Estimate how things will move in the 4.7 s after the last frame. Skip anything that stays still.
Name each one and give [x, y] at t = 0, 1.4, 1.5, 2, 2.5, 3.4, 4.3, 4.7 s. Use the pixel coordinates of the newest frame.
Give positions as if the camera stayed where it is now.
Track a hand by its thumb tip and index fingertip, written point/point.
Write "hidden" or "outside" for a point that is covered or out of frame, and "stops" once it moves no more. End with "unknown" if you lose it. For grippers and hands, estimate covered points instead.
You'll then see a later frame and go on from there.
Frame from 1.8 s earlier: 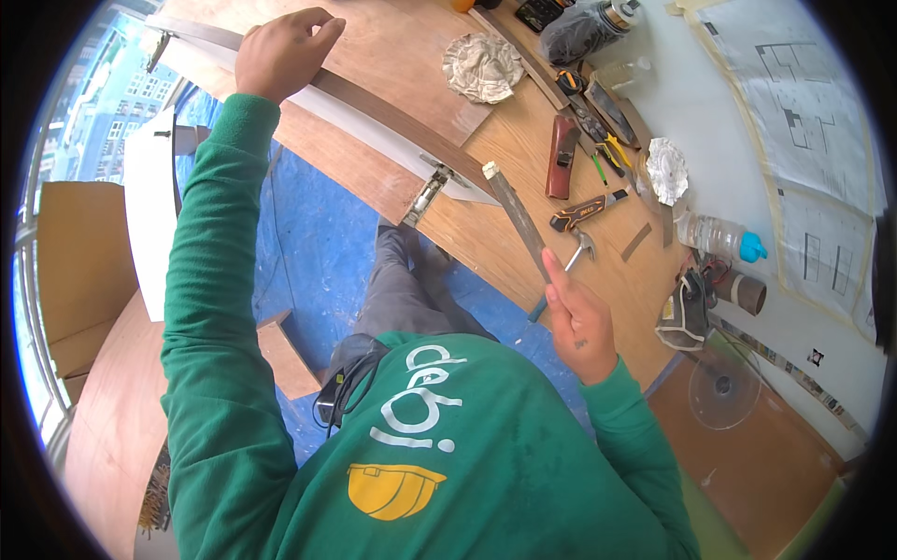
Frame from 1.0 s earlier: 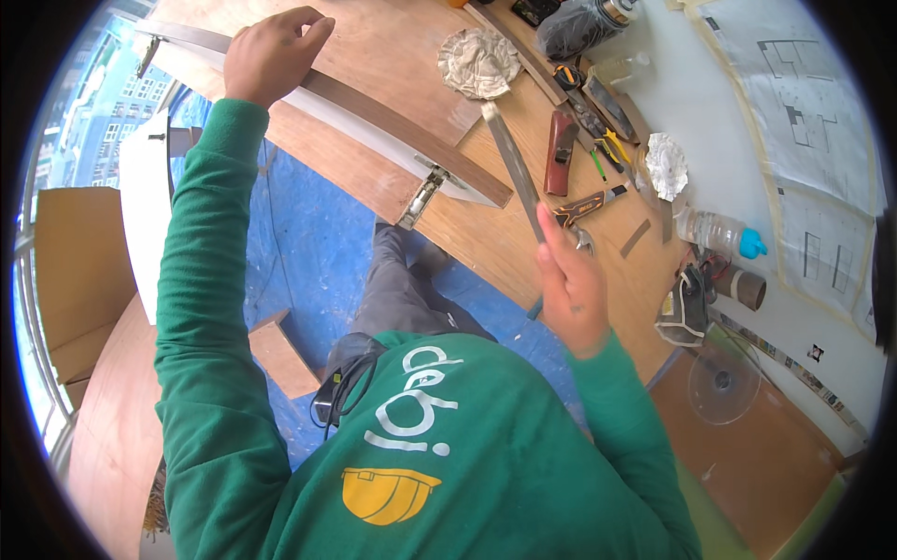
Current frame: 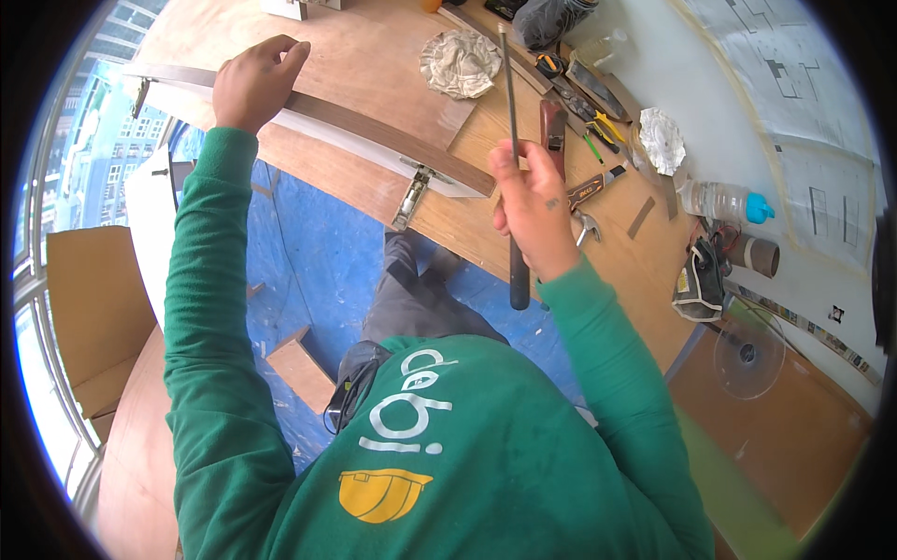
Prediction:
metal hand file with black handle: [516, 168] [534, 241] [517, 204] [515, 187] [522, 189] [527, 201] [528, 211] [524, 187]
white cabinet door with brown edging and hinges: [311, 120] [291, 112] [287, 115] [291, 105] stops
left hand: [302, 46]/[293, 50] [389, 105]/[397, 98] [389, 106]/[395, 98] [387, 98]/[395, 92] [388, 97]/[396, 91] [389, 100]/[393, 97] [385, 99]/[391, 96] [382, 102]/[387, 101]
right hand: [489, 152]/[498, 144] [537, 266]/[528, 222] [524, 230]/[514, 183] [523, 217]/[515, 169] [526, 219]/[519, 170] [532, 227]/[529, 179] [532, 231]/[528, 187] [512, 190]/[518, 154]

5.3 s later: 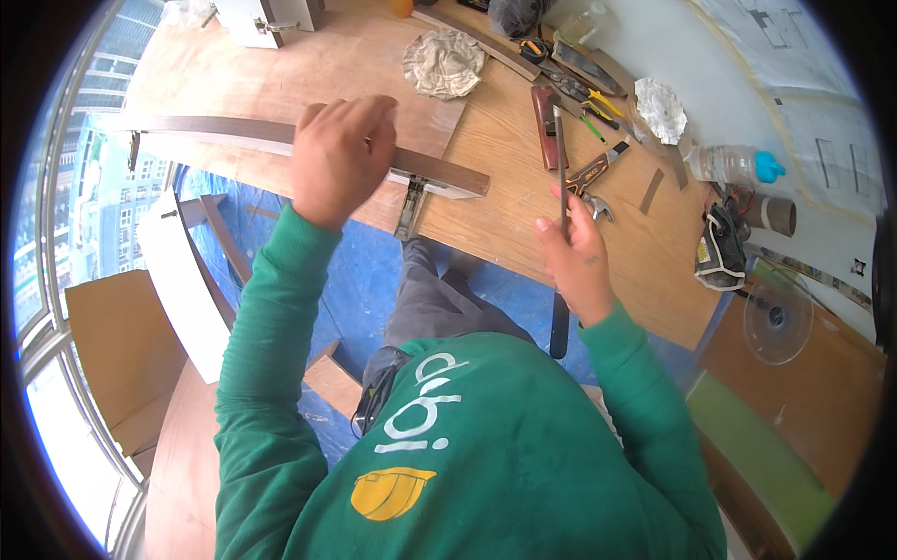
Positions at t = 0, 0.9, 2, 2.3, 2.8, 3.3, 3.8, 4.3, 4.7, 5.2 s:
metal hand file with black handle: [563, 221] [572, 228] [473, 280] [500, 288] [493, 285] [488, 275] [521, 289] [491, 257] [499, 253] [509, 244]
white cabinet door with brown edging and hinges: [285, 140] [310, 145] [463, 196] [472, 195] [473, 198] [473, 197] [475, 194] [475, 192] [479, 192] [484, 186]
left hand: [394, 114]/[389, 111] [479, 199]/[458, 185] [425, 201]/[480, 186] [432, 196]/[484, 184] [434, 199]/[488, 183] [432, 200]/[488, 185] [434, 197]/[488, 183] [433, 195]/[488, 182] [436, 194]/[488, 184] [439, 187]/[484, 178]
right hand: [536, 218]/[547, 192] [570, 221]/[555, 213] [460, 310]/[490, 261] [490, 306]/[521, 263] [480, 304]/[510, 258] [475, 299]/[503, 251] [506, 304]/[536, 267] [481, 277]/[509, 228] [491, 276]/[516, 223] [501, 274]/[520, 215]

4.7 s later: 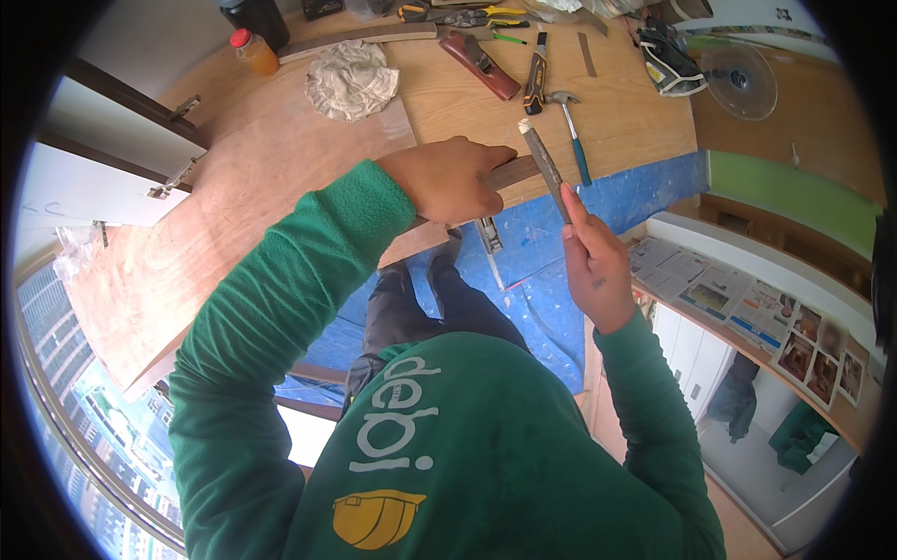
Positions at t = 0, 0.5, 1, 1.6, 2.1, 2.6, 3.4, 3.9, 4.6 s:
metal hand file with black handle: [565, 211] [567, 199] [576, 188] [563, 188] [565, 175] [586, 204] [566, 208] [559, 239] [561, 225]
right hand: [568, 230]/[564, 181] [573, 223]/[563, 174] [577, 206]/[570, 162] [564, 210]/[562, 164] [537, 172]/[538, 179] [563, 187]/[564, 198] [563, 216]/[562, 172] [558, 249]/[562, 194] [560, 237]/[562, 185]

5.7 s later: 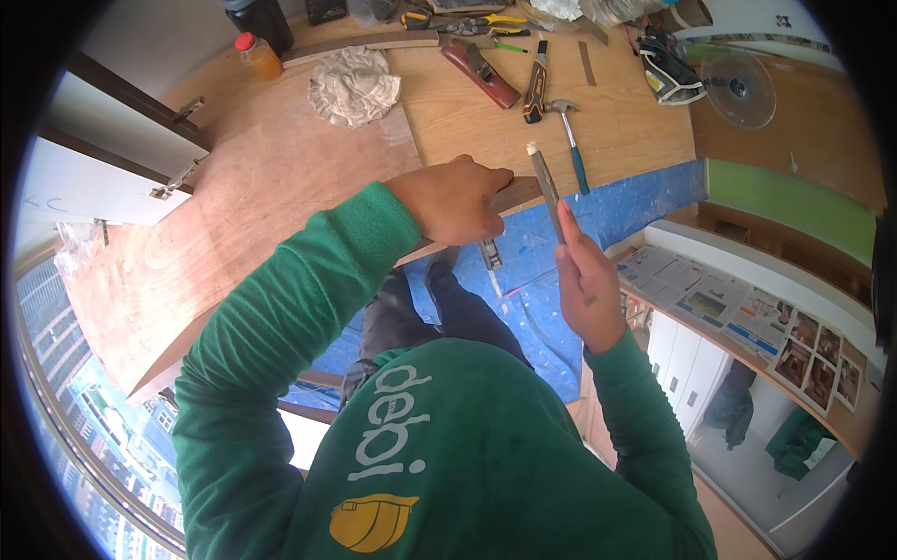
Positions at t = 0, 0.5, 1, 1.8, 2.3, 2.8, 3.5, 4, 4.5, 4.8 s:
metal hand file with black handle: [562, 235] [555, 217] [564, 195] [585, 217] [597, 196] [599, 172] [603, 162] [599, 184] [603, 163] [580, 165]
left hand: [492, 227]/[497, 191] [482, 219]/[499, 174] [479, 223]/[498, 174] [480, 222]/[490, 181] [482, 223]/[480, 199] [482, 223]/[466, 203] [505, 217]/[529, 175] [504, 203]/[507, 103] [503, 203]/[507, 86] [500, 202]/[530, 134]
right hand: [561, 248]/[561, 199] [556, 236]/[556, 183] [562, 218]/[562, 164] [602, 253]/[581, 197] [627, 222]/[583, 179] [621, 177]/[575, 154] [610, 170]/[595, 149] [619, 193]/[589, 173] [604, 164]/[582, 154] [572, 168]/[556, 148]

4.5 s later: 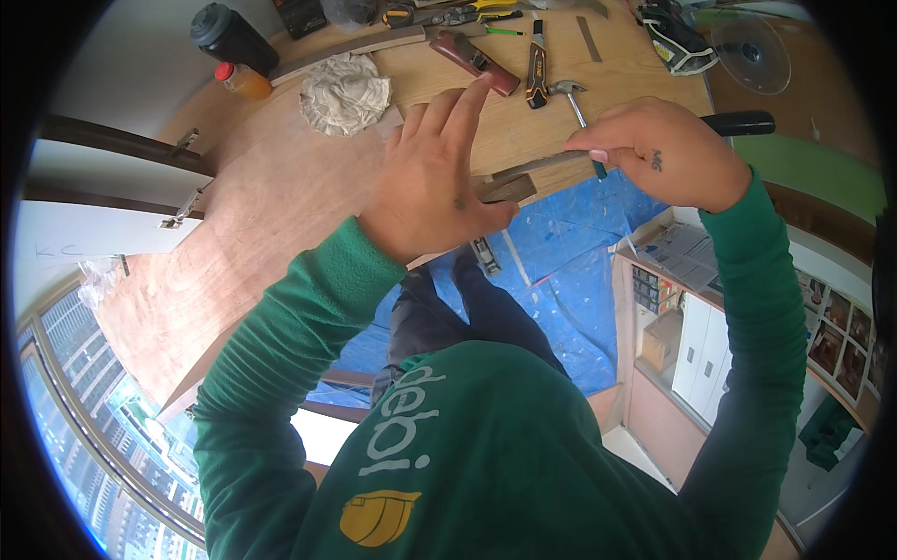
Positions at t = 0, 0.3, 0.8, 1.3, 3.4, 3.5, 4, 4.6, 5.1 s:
metal hand file with black handle: [603, 148] [580, 153] [566, 206] [575, 218] [579, 220] [584, 232] [567, 214] [565, 210] [572, 221]
white cabinet door with brown edging and hinges: [503, 190] [499, 187] [489, 177] [502, 175] [513, 199] [515, 200] [515, 193] stops
left hand: [497, 203]/[482, 77] [493, 204]/[516, 126] [484, 195]/[515, 151] [490, 204]/[524, 175] [489, 229]/[509, 180] [490, 227]/[509, 177] [489, 221]/[509, 172] [490, 222]/[491, 198] [484, 223]/[506, 173]
right hand: [603, 150]/[578, 141] [572, 156]/[553, 136] [561, 212]/[568, 167] [568, 219]/[569, 175] [570, 221]/[570, 190] [573, 224]/[575, 200] [556, 207]/[554, 185] [557, 205]/[554, 174] [566, 218]/[564, 182]

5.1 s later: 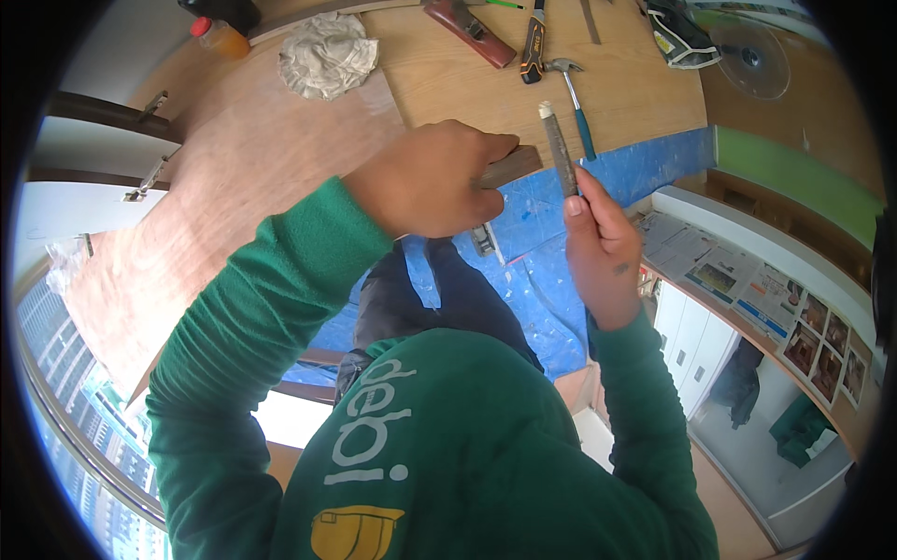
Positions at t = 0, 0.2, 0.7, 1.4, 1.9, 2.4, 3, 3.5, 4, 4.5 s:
metal hand file with black handle: [573, 203] [561, 216] [554, 226] [554, 234] [553, 226] [556, 224] [577, 231] [547, 183] [510, 194] [519, 192]
white cabinet door with brown edging and hinges: [509, 168] [509, 170] [509, 167] [509, 164] [509, 162] [506, 164] [474, 162] [482, 138] stops
left hand: [480, 198]/[506, 146] [480, 200]/[505, 147] [482, 197]/[502, 146] [481, 193]/[503, 140] [481, 190]/[503, 139] [480, 191]/[501, 140] [466, 156]/[529, 123] [464, 160]/[501, 115] [465, 170]/[496, 118] [464, 170]/[496, 122]
right hand: [568, 199]/[568, 161] [556, 216]/[558, 166] [551, 228]/[557, 174] [552, 235]/[557, 181] [552, 225]/[557, 170] [550, 223]/[551, 172] [573, 205]/[584, 167] [548, 181]/[546, 147] [520, 175]/[510, 170] [517, 175]/[509, 172]

